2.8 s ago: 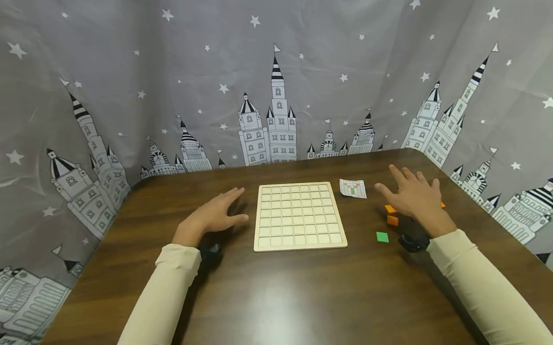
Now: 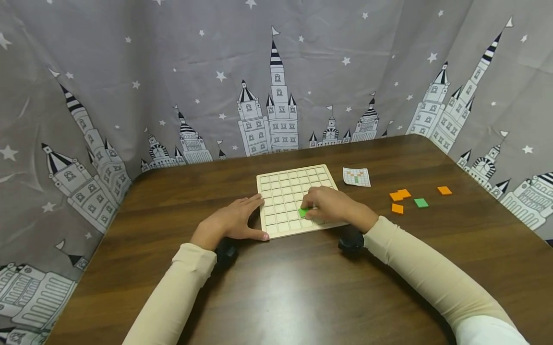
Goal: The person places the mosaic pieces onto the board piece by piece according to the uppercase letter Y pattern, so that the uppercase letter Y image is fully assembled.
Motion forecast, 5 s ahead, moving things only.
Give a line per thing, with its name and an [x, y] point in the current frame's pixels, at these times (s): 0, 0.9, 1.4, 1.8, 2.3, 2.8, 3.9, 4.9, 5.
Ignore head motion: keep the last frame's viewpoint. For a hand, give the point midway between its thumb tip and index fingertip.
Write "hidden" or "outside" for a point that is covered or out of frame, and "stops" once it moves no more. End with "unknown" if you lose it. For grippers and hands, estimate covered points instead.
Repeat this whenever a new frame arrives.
green square tile: [421, 202] [421, 202] [421, 202] [421, 202] [421, 202] [419, 204] [303, 201] [299, 206] [299, 206]
right hand: [294, 213] [293, 213] [295, 215] [360, 197] [414, 202] [406, 205] [293, 201] [288, 206] [289, 205]

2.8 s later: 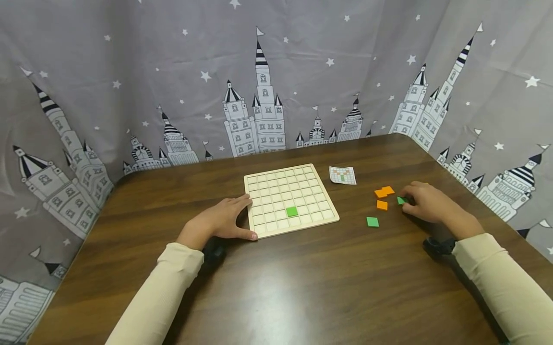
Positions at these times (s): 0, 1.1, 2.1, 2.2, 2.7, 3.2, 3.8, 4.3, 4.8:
green square tile: [402, 200] [290, 200] [287, 205] stops
green square tile: [372, 221] [372, 221] [372, 221] [372, 221] [372, 221] [372, 221] [370, 223] [319, 200] [285, 194]
right hand: [390, 202] [280, 201] [276, 206] [276, 205] [277, 199] [338, 211] [356, 227] [308, 202] [275, 197]

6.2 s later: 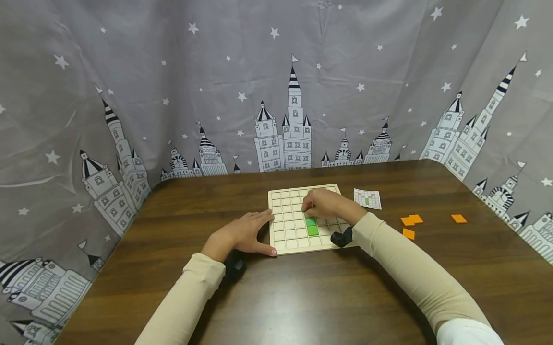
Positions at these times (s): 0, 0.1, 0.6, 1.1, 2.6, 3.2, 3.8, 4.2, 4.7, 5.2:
orange square tile: [409, 234] [409, 234] [409, 234] hidden [361, 213] [298, 200] [285, 199] stops
right hand: [294, 214] [294, 214] [294, 213] [318, 210] [350, 215] [285, 202] [272, 202] [272, 202] [273, 202] [327, 192]

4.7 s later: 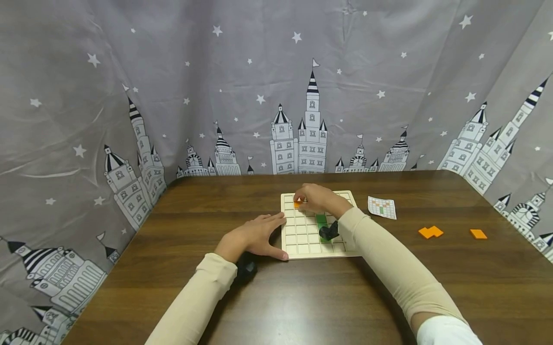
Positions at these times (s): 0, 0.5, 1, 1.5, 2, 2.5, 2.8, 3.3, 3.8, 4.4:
orange square tile: [426, 232] [426, 232] [426, 232] [421, 231] [396, 210] [319, 203] [309, 209] stops
right hand: [286, 205] [341, 197] [415, 233] [409, 232] [384, 213] [310, 206] [299, 211] stops

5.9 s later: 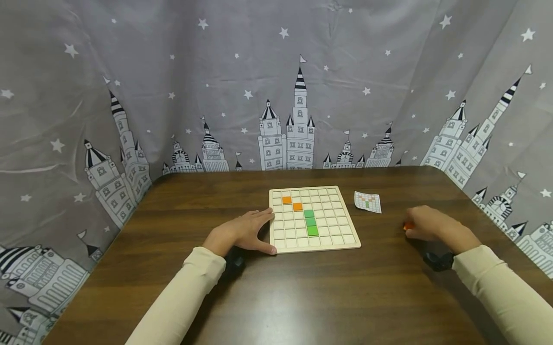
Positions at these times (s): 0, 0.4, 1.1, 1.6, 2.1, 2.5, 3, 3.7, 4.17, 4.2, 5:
orange square tile: [408, 226] [370, 206] [320, 201] stops
orange square tile: [457, 224] [457, 224] [457, 224] [457, 224] [457, 224] [457, 224] [457, 224] [457, 224] [457, 224] [457, 224] [384, 195]
right hand: [396, 229] [359, 210] [308, 204] [305, 205] [305, 205] [306, 204] [307, 206] [374, 197] [440, 226] [441, 227] [373, 196]

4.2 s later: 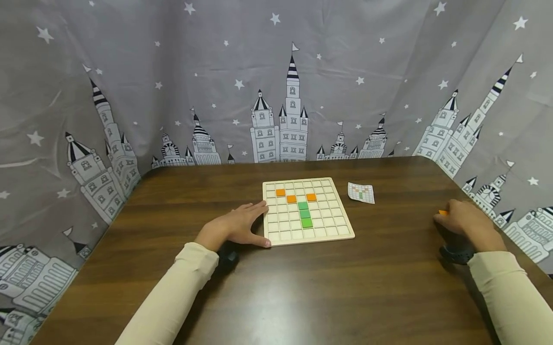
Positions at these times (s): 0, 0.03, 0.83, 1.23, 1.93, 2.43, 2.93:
orange square tile: [443, 213] [443, 213] [378, 187] [323, 186] [317, 189] stops
right hand: [432, 216] [432, 217] [366, 188] [311, 189] [305, 191] stops

